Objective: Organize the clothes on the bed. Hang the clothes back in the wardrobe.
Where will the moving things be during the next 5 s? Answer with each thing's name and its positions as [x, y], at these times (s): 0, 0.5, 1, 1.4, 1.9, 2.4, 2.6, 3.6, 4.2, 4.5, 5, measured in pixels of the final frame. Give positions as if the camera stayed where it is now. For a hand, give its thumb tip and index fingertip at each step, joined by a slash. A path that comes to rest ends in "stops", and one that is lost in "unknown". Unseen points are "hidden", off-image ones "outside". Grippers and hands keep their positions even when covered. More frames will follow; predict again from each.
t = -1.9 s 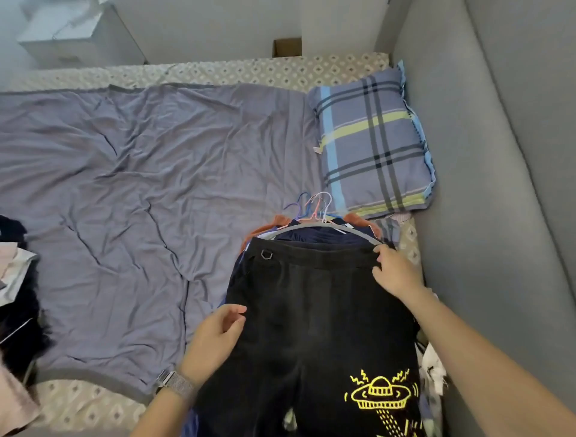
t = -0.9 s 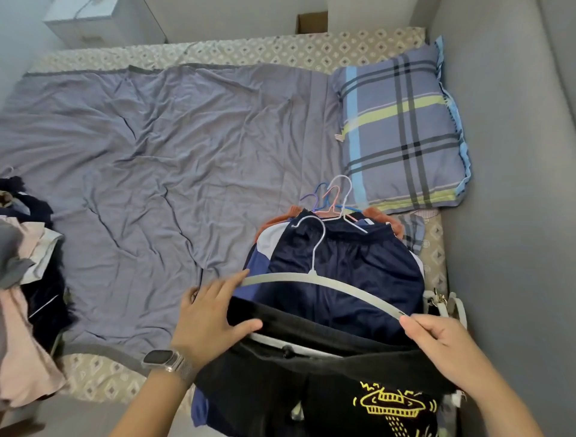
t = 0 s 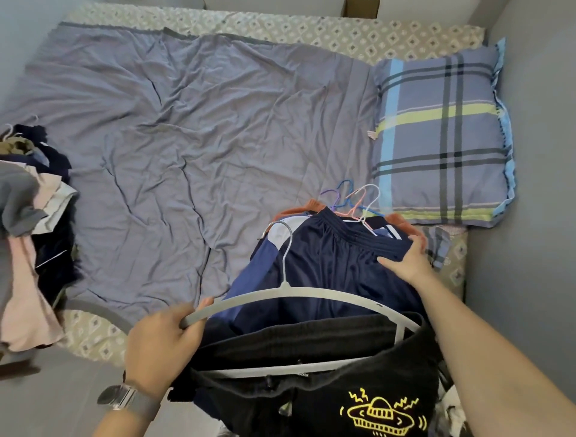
black pants with yellow UFO print on gray hanger: [311, 392] [317, 397] [320, 387] [322, 395] [256, 374] [156, 405] [105, 417] outside outside outside outside
shiny navy pants on white hanger: [337, 266] [327, 300] [322, 279] [264, 303] [126, 412] outside outside hidden hidden hidden hidden
left hand: [210, 306]/[182, 338] [190, 327]/[159, 356] [159, 321]/[131, 361] [182, 316]/[149, 345] [88, 359]/[78, 338] outside unknown
right hand: [374, 259]/[404, 237] [376, 292]/[381, 282] [382, 281]/[368, 276] [303, 338]/[304, 344] outside outside unknown

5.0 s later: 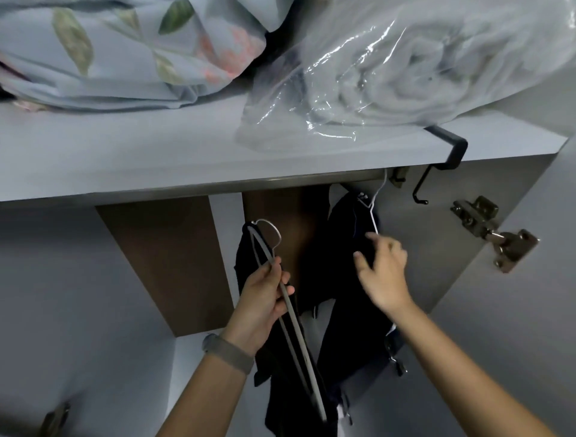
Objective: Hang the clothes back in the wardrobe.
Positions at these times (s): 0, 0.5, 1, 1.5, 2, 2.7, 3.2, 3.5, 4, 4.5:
black pants with yellow UFO print on gray hanger: [288, 360] [318, 351] [352, 304] [351, 310] [327, 313] stops
shiny navy pants on white hanger: [351, 297] [387, 296] [387, 296] [387, 296] [387, 296] [387, 296] hidden hidden hidden hidden
left hand: [279, 262]/[287, 255] [312, 253]/[319, 246] [300, 273]/[303, 260] [299, 291]/[305, 280] [337, 323]/[344, 318] outside unknown
right hand: [356, 256]/[366, 239] [333, 309]/[340, 335] [384, 225]/[389, 244] [370, 244]/[367, 251] [409, 351]/[403, 340] unknown

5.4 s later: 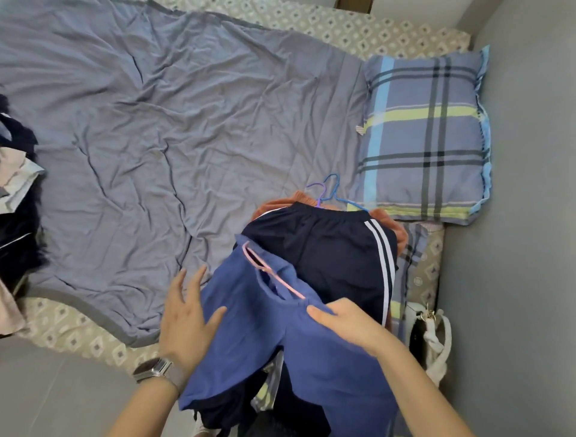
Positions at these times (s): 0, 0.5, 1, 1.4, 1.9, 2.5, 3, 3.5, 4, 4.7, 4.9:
blue pants on pink hanger: [292, 329] [299, 342] [304, 342] [294, 344] [299, 350] outside outside hidden hidden hidden hidden
navy pants with white side stripes on purple hanger: [328, 257] [328, 257] [328, 257] [288, 254] [249, 266] hidden hidden hidden hidden hidden hidden
left hand: [225, 307]/[202, 268] [243, 295]/[238, 308] [230, 317]/[199, 337] [218, 298]/[187, 325] [229, 301]/[196, 322] [106, 363]/[93, 393] unknown
right hand: [306, 308]/[338, 318] [332, 279]/[343, 289] [347, 237]/[377, 218] [347, 225]/[362, 224] [307, 279]/[299, 264] [153, 431]/[149, 411] unknown

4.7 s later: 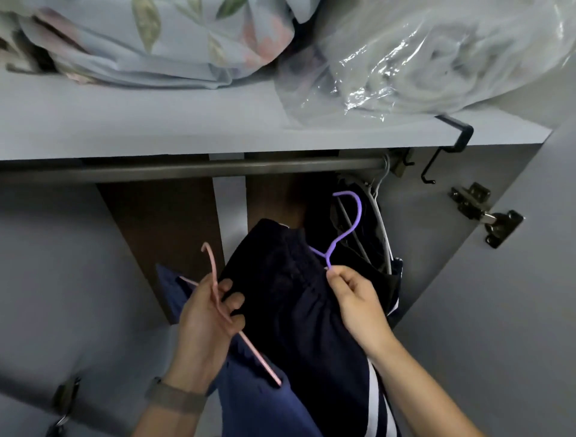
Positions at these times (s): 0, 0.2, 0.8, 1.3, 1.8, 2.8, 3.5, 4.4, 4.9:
blue pants on pink hanger: [252, 392] [261, 377] [273, 359] [304, 355] [324, 296] [306, 264] stops
navy pants with white side stripes on purple hanger: [311, 338] [334, 297] [344, 288] [331, 301] stops
left hand: [217, 274]/[222, 276] [231, 257]/[230, 262] [239, 263]/[237, 263] [285, 250]/[287, 240] [260, 284]/[271, 278] outside unknown
right hand: [326, 270]/[314, 282] [353, 212]/[346, 224] [347, 223]/[364, 203] [321, 293]/[316, 302] [344, 220]/[338, 230] outside unknown

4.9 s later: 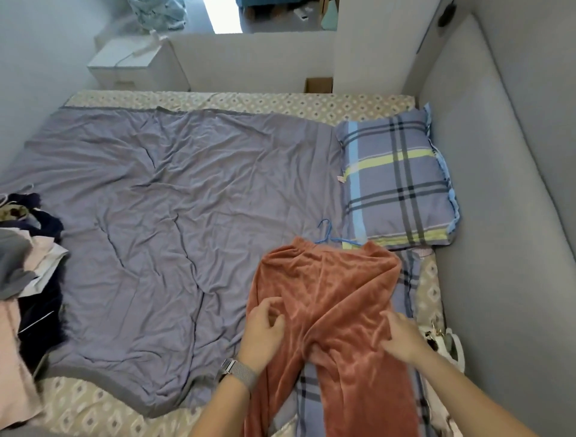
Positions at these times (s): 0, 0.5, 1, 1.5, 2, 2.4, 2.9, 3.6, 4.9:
rust velour pants on blue hanger: [328, 315] [328, 315] [325, 314] [319, 326] [303, 369] outside outside hidden hidden
left hand: [281, 316]/[287, 301] [264, 297]/[265, 287] [250, 304]/[256, 294] [262, 306]/[246, 288] [230, 347]/[232, 322] outside unknown
right hand: [379, 343]/[380, 316] [371, 252]/[396, 231] [348, 273]/[375, 243] [335, 294]/[356, 304] [357, 336]/[379, 333] outside unknown

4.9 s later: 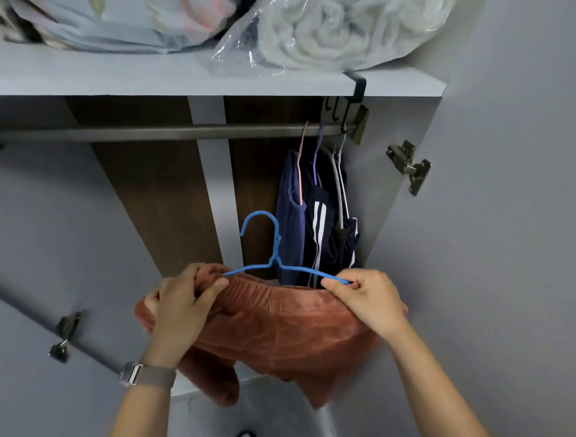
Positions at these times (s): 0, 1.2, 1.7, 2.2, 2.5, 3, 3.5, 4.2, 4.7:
rust velour pants on blue hanger: [275, 329] [258, 227] [268, 220] [291, 222] [291, 222] hidden hidden hidden hidden
left hand: [223, 275]/[224, 265] [208, 229]/[209, 224] [232, 242]/[236, 236] [353, 346]/[360, 348] outside unknown
right hand: [322, 278]/[336, 294] [292, 186]/[284, 192] [284, 205]/[296, 195] [375, 425]/[369, 424] outside unknown

